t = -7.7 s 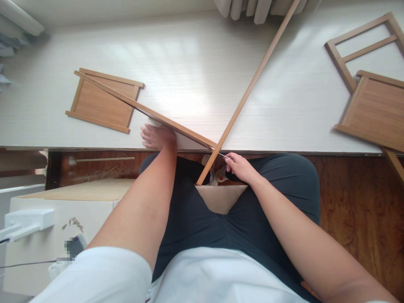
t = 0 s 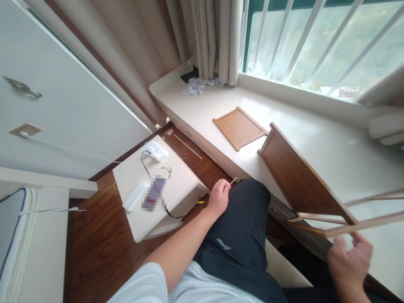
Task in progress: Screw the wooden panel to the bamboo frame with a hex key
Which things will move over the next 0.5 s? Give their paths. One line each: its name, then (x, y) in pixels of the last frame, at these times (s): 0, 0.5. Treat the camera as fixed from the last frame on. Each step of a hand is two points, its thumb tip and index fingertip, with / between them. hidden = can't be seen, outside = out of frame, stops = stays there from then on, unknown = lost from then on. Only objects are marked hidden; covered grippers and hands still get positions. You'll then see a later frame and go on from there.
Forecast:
silver hex key: (234, 180) (296, 247)
long bamboo frame: (360, 219) outside
left hand: (228, 184)/(229, 191) (289, 240)/(285, 245)
right hand: (336, 231)/(339, 223) (308, 253)/(301, 244)

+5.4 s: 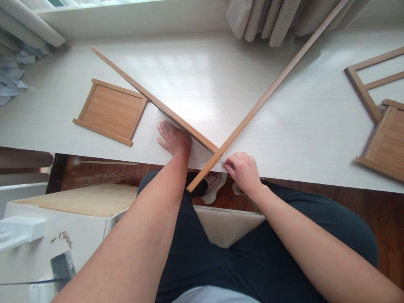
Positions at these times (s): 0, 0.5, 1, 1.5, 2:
silver hex key: (223, 162) (225, 159) (226, 164) (232, 173) (228, 175)
long bamboo frame: (265, 98) (265, 98) (278, 90) (297, 78) (291, 87)
large wooden panel: hidden (170, 114) (174, 121) (180, 131) (173, 140)
right hand: (225, 164)/(228, 167) (224, 164)/(224, 159) (230, 163)/(232, 159) (237, 180)/(245, 192) (229, 178)/(226, 183)

